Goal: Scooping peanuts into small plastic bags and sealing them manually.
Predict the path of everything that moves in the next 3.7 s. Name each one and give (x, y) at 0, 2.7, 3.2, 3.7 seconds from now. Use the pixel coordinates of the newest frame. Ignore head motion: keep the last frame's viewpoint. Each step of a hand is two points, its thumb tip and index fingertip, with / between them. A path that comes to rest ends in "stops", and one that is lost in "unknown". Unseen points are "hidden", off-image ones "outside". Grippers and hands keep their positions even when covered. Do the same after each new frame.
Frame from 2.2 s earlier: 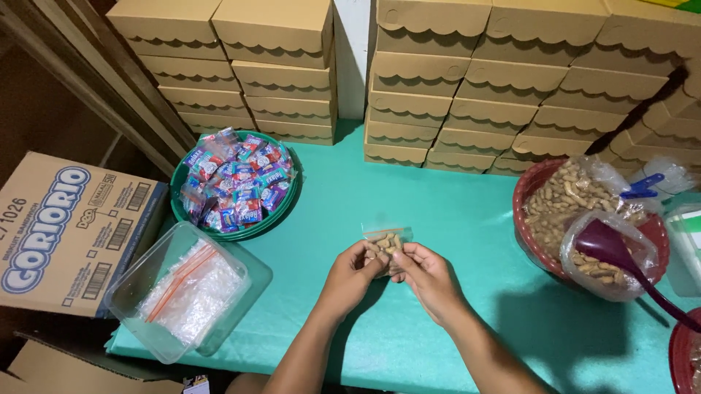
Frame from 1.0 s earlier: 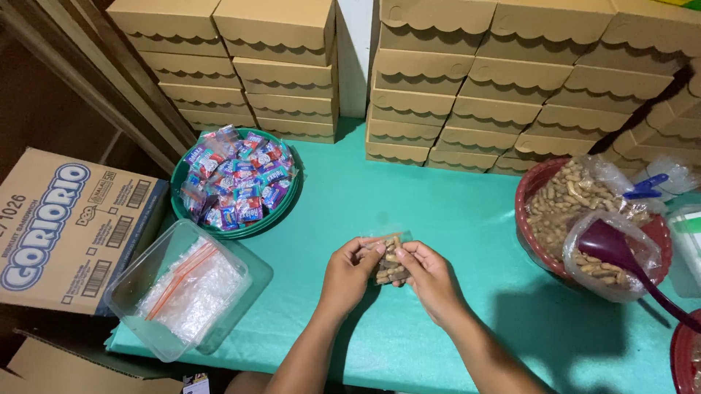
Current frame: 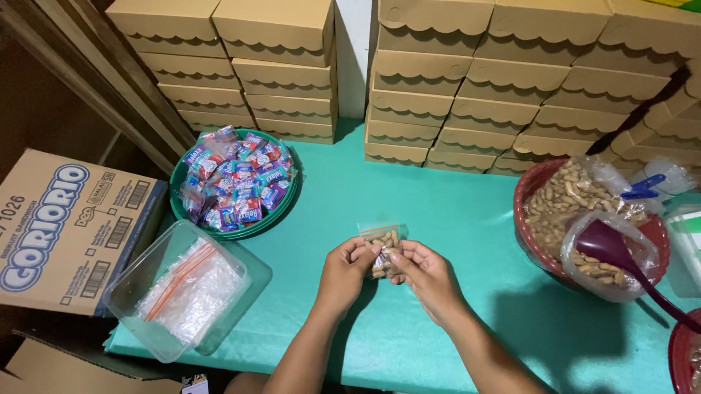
small zip bag filled with peanuts: (383, 250) outside outside hidden
right hand: (394, 257)/(389, 246) outside outside outside

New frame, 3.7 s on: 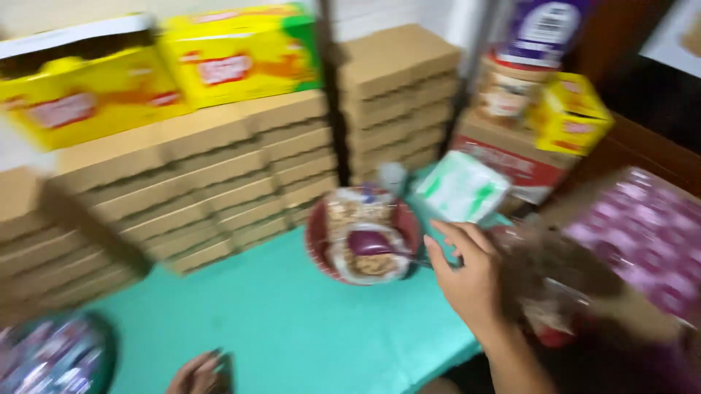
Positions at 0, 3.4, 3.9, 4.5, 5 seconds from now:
small clear zip bag: hidden outside (242, 367) (244, 357) (240, 357)
left hand: (202, 374)/(211, 350) outside (204, 366)/(210, 358) (219, 355)/(224, 345) (212, 353)/(221, 349)
right hand: (430, 240)/(432, 223) (297, 307)/(286, 312) (267, 336)/(261, 331) (247, 329)/(250, 337) (248, 330)/(251, 337)

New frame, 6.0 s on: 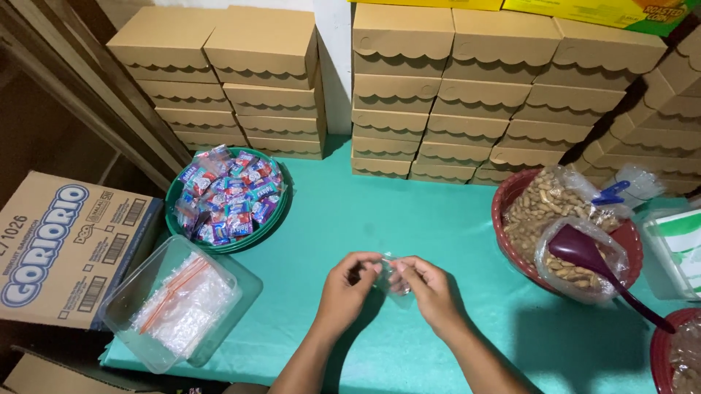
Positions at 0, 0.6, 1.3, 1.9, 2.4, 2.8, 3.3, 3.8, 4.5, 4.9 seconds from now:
small clear zip bag: (390, 277) (388, 279) (388, 288) (382, 291) (391, 270) (383, 254) (383, 254) (382, 255) (379, 266) (384, 270)
left hand: (378, 266)/(383, 260) (371, 262)/(376, 272) (382, 269)/(391, 273) (384, 269)/(384, 278) (384, 281)/(387, 281) (386, 277)/(384, 276) (388, 278)/(389, 277) (377, 275)/(374, 281) (360, 255)/(361, 252) (371, 259)/(376, 259)
right hand: (401, 265)/(389, 268) (403, 259)/(398, 269) (399, 264)/(392, 272) (397, 265)/(391, 271) (395, 269)/(389, 271) (393, 274)/(387, 266) (391, 275)/(386, 267) (393, 277)/(384, 273) (397, 270)/(387, 267) (392, 267)/(396, 281)

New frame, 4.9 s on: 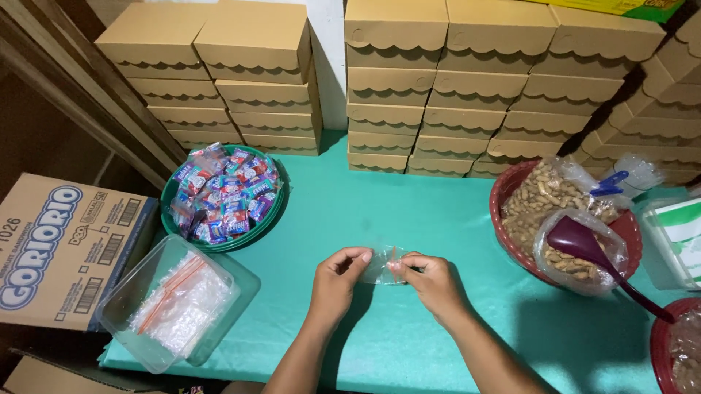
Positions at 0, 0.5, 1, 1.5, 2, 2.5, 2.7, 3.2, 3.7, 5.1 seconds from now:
small clear zip bag: (381, 266) (371, 258) (380, 268) (381, 278) (376, 271) (377, 269) (378, 267) (372, 264) (351, 260) (365, 263)
purple plastic spoon: (596, 254) (596, 254) (596, 254) (596, 254) (596, 254) (596, 254) (596, 254) (617, 245) (603, 247) (620, 252)
left hand: (368, 255)/(373, 255) (357, 247)/(356, 242) (393, 280)/(382, 250) (394, 283)/(386, 257) (389, 279)/(377, 260) (387, 280)/(374, 254) (382, 278)/(370, 253) (385, 271)/(367, 250) (360, 262)/(341, 244) (378, 268)/(360, 247)
right hand: (390, 263)/(394, 277) (387, 267)/(388, 256) (392, 264)/(385, 271) (382, 272)/(383, 272) (392, 265)/(387, 275) (393, 268)/(386, 270) (396, 262)/(393, 263) (623, 247)/(629, 237) (628, 279)/(635, 266) (646, 274)/(634, 264)

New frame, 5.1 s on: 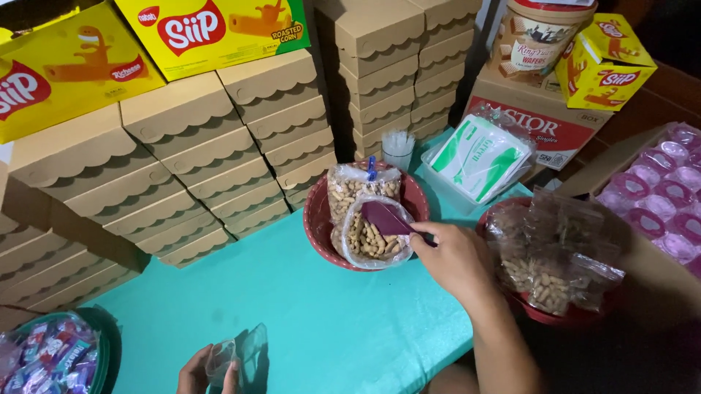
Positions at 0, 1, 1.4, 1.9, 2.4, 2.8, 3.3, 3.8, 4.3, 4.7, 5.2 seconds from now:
purple plastic spoon: (399, 224) (393, 233) (398, 228) (383, 230) (389, 230) (394, 229) (398, 224) (393, 226) stops
right hand: (411, 237)/(411, 228) (410, 240)/(431, 259) (408, 239)/(412, 232) (392, 243)/(395, 233) (403, 243)/(405, 230) (408, 242)/(408, 228) (412, 240)/(409, 226) (403, 242)/(404, 229) (398, 240)/(400, 226) (400, 240)/(397, 226) (406, 241)/(408, 238)

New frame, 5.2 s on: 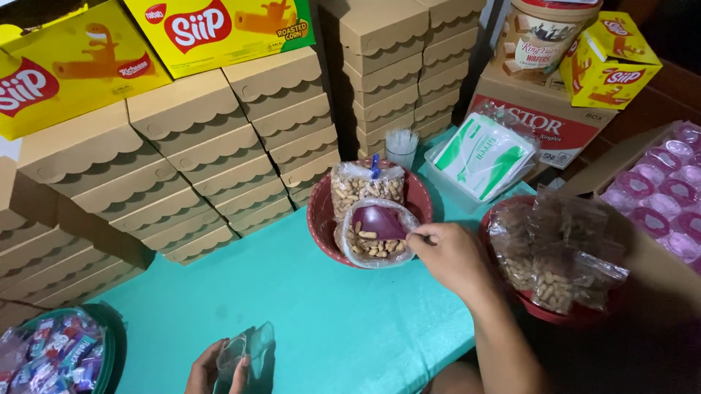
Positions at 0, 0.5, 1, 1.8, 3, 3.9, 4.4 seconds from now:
small clear zip bag: (233, 356) (226, 357) (212, 365) (198, 371) (210, 359) (219, 357) (220, 358)
purple plastic spoon: (393, 228) (387, 237) (395, 231) (236, 333) (385, 243) (401, 240) (403, 239)
left hand: (251, 355)/(225, 343) (240, 358)/(216, 340) (229, 367)/(206, 344) (213, 372)/(190, 350) (227, 363)/(201, 347) (240, 358)/(207, 345) (240, 359)/(213, 341)
right hand: (409, 238)/(411, 236) (409, 247)/(428, 263) (423, 243)/(424, 241) (258, 346)/(258, 330) (417, 250)/(409, 248) (425, 241)/(441, 258) (429, 240)/(422, 238)

